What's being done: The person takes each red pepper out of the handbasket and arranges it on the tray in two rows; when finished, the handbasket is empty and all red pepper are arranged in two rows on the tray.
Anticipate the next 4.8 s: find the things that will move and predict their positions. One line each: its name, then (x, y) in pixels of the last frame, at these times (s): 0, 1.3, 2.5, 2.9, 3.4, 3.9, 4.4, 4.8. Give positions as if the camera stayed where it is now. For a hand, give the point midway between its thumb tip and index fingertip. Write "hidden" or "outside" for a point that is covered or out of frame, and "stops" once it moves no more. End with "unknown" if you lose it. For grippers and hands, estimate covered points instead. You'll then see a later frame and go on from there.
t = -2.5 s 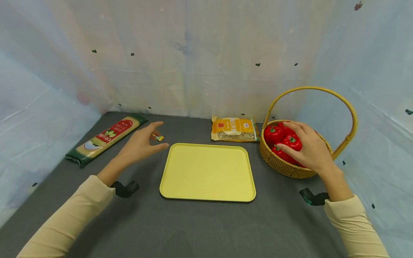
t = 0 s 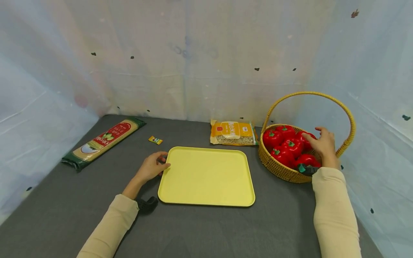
red bell pepper: (307, 139) (306, 137) (308, 131) (300, 125) (261, 123) (214, 130) (193, 140) (184, 146)
right hand: (309, 130) (307, 136) (309, 126) (304, 120) (263, 120) (215, 127) (193, 137) (186, 142)

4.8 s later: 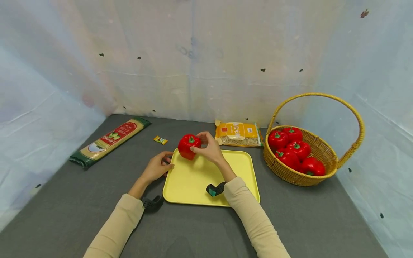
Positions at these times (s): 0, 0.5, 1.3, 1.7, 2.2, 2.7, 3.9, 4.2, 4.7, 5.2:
right hand: (191, 142) (188, 145) (188, 145) (188, 145) (190, 143) (191, 140) (218, 132) (241, 128) (277, 121) (292, 119)

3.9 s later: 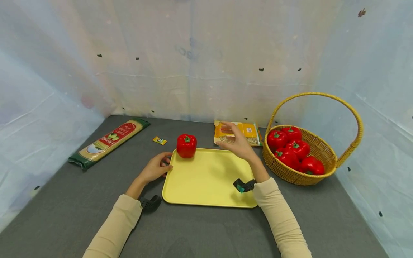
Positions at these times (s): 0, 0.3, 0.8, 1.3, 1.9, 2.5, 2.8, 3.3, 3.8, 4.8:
red bell pepper: (292, 134) (292, 134) (292, 134) (292, 134) (292, 134) (293, 133) (294, 131) (296, 126) (293, 124) (243, 130)
right hand: (217, 132) (240, 128) (276, 121) (291, 119) (295, 125) (292, 130) (295, 128) (299, 121) (296, 118) (248, 129)

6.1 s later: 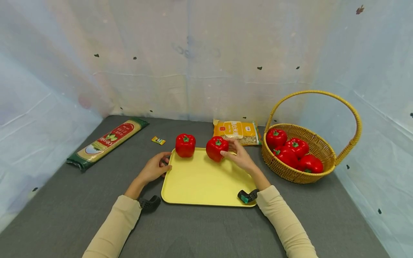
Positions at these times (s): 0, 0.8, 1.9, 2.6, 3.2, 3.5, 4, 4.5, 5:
right hand: (221, 146) (221, 145) (220, 146) (223, 144) (246, 137) (265, 134) (286, 120) (286, 119) (283, 127)

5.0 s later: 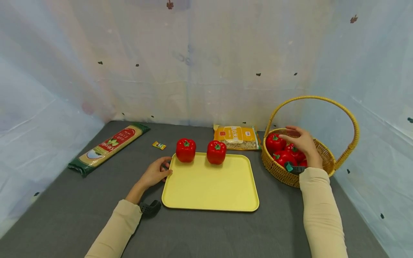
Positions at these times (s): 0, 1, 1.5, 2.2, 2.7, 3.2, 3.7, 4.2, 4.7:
red bell pepper: (276, 143) (275, 142) (279, 136) (268, 131) (250, 141) (243, 147) (240, 154) stops
right hand: (282, 131) (278, 140) (284, 133) (272, 129) (254, 138) (246, 143) (241, 149) stops

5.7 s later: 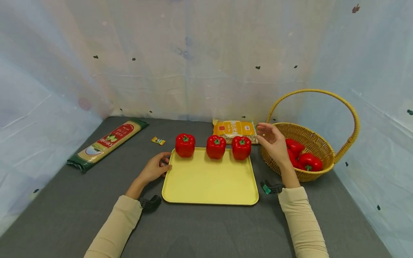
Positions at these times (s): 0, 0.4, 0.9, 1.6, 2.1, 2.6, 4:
red bell pepper: (295, 146) (295, 146) (295, 146) (295, 146) (295, 146) (295, 146) (276, 126)
right hand: (257, 132) (280, 125) (296, 118) (291, 130) (289, 142) (291, 145) (278, 126)

